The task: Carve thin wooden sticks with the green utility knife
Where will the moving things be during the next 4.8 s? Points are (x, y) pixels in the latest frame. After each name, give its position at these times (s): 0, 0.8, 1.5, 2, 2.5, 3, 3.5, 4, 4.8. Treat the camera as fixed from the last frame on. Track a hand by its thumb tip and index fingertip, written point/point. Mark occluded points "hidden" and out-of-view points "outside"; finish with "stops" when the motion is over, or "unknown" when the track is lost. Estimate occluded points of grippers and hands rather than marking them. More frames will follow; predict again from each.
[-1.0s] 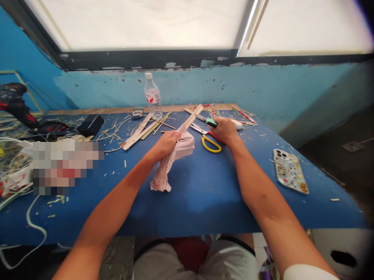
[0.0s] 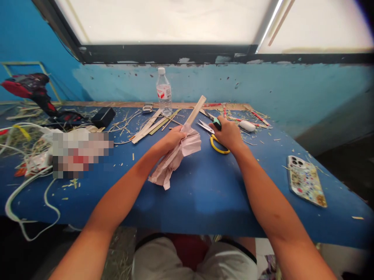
green and black utility knife: (216, 123) (210, 128) (208, 128) (205, 128) (207, 125) (211, 126) (218, 123) (217, 125) (209, 125)
flat wooden stick: (194, 114) (198, 112) (198, 112) (201, 115) (202, 113) (203, 117) (205, 121) (205, 122) (202, 115)
crumpled pale pink cloth: (174, 157) (175, 158) (173, 159) (174, 161) (174, 161) (175, 162) (177, 165) (176, 164) (176, 161)
left hand: (188, 135)/(190, 135) (191, 128)/(187, 135) (187, 130)/(187, 135) (190, 131)/(187, 138) (190, 129)/(188, 137) (192, 133)/(190, 140) (194, 135)/(192, 142) (193, 135)/(191, 142) (191, 131)/(190, 139)
right hand: (211, 125)/(216, 124) (205, 130)/(210, 131) (202, 129)/(210, 131) (207, 130)/(209, 129) (213, 127)/(212, 126) (212, 128)/(214, 127) (220, 124)/(221, 125) (218, 127)/(219, 127) (214, 127)/(214, 127)

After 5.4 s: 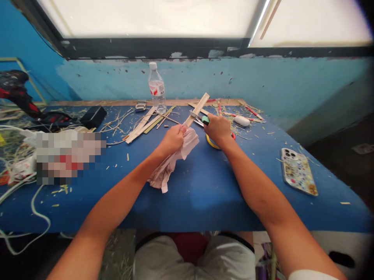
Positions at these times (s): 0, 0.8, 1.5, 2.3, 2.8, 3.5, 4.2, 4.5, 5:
green and black utility knife: (205, 120) (201, 122) (200, 121) (214, 117) (216, 115) (212, 116) (208, 122) (218, 116) (224, 113)
flat wooden stick: (196, 110) (195, 110) (194, 111) (200, 121) (202, 119) (200, 117) (198, 118) (201, 112) (199, 110)
left hand: (186, 126)/(184, 134) (185, 127)/(184, 135) (185, 126)/(183, 135) (190, 131)/(189, 140) (191, 131)/(189, 139) (189, 129)/(186, 138) (187, 129)/(185, 138) (189, 128)/(186, 137) (185, 126)/(184, 135)
right hand: (208, 120)/(209, 120) (206, 123)/(206, 123) (207, 122)/(207, 122) (213, 121)/(214, 122) (217, 119)/(217, 119) (214, 121)/(214, 121) (214, 122)/(214, 122) (221, 119)/(221, 118) (222, 119)/(221, 120)

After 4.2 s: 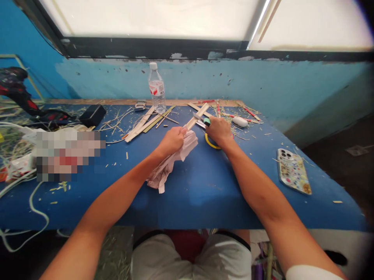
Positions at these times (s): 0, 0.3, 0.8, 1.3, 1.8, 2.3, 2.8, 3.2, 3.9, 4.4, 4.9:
green and black utility knife: (207, 121) (217, 115) (222, 113) (218, 115) (230, 113) (224, 111) (217, 113) (227, 109) (236, 110) (222, 112) (224, 111)
flat wooden stick: (196, 117) (200, 111) (197, 109) (202, 113) (207, 109) (200, 111) (201, 114) (202, 108) (200, 109) (198, 109) (197, 111)
right hand: (212, 121)/(212, 121) (219, 118)/(220, 118) (220, 118)/(219, 120) (218, 118)/(217, 119) (228, 115)/(229, 117) (223, 115)/(221, 117) (223, 115)/(220, 116) (226, 113)/(225, 115) (235, 114)/(236, 115) (222, 116)/(222, 117) (228, 113)/(227, 115)

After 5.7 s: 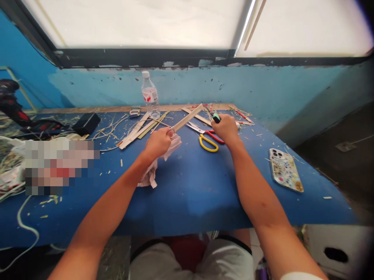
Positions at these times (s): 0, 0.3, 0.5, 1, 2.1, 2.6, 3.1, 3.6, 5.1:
green and black utility knife: (216, 117) (199, 129) (201, 131) (204, 121) (197, 125) stops
flat wooden stick: (186, 119) (186, 136) (187, 135) (195, 115) (194, 111) (192, 114) (191, 112) (188, 119) (180, 106)
crumpled pale pink cloth: (157, 160) (152, 157) (153, 156) (163, 147) (165, 155) (162, 156) (163, 156) (164, 158) (164, 152)
left hand: (172, 132)/(171, 139) (176, 139)/(174, 144) (176, 132)/(173, 142) (170, 118)/(176, 116) (149, 127)/(165, 131) (165, 125)/(164, 133) (183, 131)/(179, 135) (183, 133)/(180, 142) (176, 125)/(171, 135)
right hand: (214, 121)/(214, 123) (194, 134)/(193, 130) (201, 136)/(200, 135) (190, 121)/(197, 125) (184, 124)/(191, 128) (183, 126)/(188, 130) (183, 126)/(190, 128) (184, 125)/(188, 130) (191, 129)/(196, 132)

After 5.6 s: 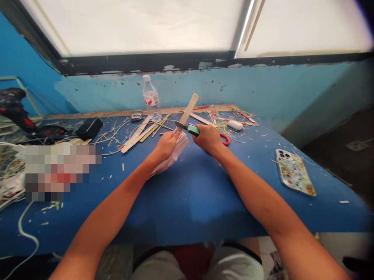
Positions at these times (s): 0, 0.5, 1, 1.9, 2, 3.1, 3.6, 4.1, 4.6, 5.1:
green and black utility knife: (193, 130) (196, 127) (201, 124) (215, 118) (206, 123) (220, 115) (202, 126) (209, 120) (209, 121) (219, 114)
flat wooden stick: (187, 113) (187, 114) (189, 118) (194, 122) (195, 122) (196, 121) (193, 119) (194, 120) (194, 119) (190, 115)
left hand: (181, 131)/(176, 141) (182, 132)/(178, 142) (184, 133)/(179, 143) (188, 138)/(184, 147) (188, 138)/(183, 147) (188, 138)/(182, 147) (185, 136)/(180, 145) (187, 137)/(182, 146) (186, 137)/(180, 146) (184, 133)/(180, 142)
right hand: (195, 132)/(197, 132) (200, 130)/(201, 129) (203, 129)/(204, 127) (214, 124)/(215, 124) (208, 128)/(208, 127) (220, 121)/(221, 121) (203, 132)/(204, 132) (214, 125)/(214, 124) (210, 127)/(210, 127) (218, 121)/(218, 122)

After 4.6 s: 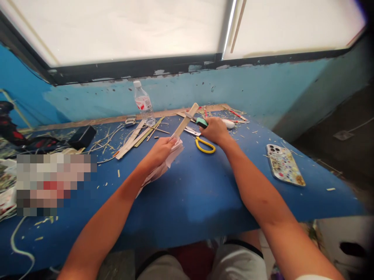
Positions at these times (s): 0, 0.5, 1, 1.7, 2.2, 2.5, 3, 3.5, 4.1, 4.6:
green and black utility knife: (201, 122) (209, 114) (204, 121) (209, 116) (194, 126) (218, 114) (222, 114) (222, 116) (205, 116) (217, 113)
flat wooden stick: (185, 121) (181, 118) (182, 120) (179, 116) (180, 119) (181, 118) (183, 120) (182, 119) (182, 117) (181, 115)
crumpled pale pink cloth: (162, 166) (160, 164) (160, 165) (160, 163) (139, 161) (139, 162) (139, 163) (139, 162) (143, 159) (135, 156)
left hand: (178, 139)/(173, 149) (177, 135)/(173, 144) (178, 136)/(172, 146) (174, 134)/(169, 144) (170, 137)/(167, 139) (170, 137)/(167, 140) (170, 138)/(169, 141) (170, 138)/(168, 141) (172, 136)/(172, 141) (166, 135)/(165, 137)
right hand: (202, 128)/(203, 128) (209, 121)/(210, 123) (205, 126)/(206, 126) (207, 121)/(207, 123) (197, 131)/(197, 130) (217, 120)/(218, 121) (220, 121)/(221, 121) (220, 124)/(223, 122) (201, 120)/(203, 124) (217, 118)/(218, 119)

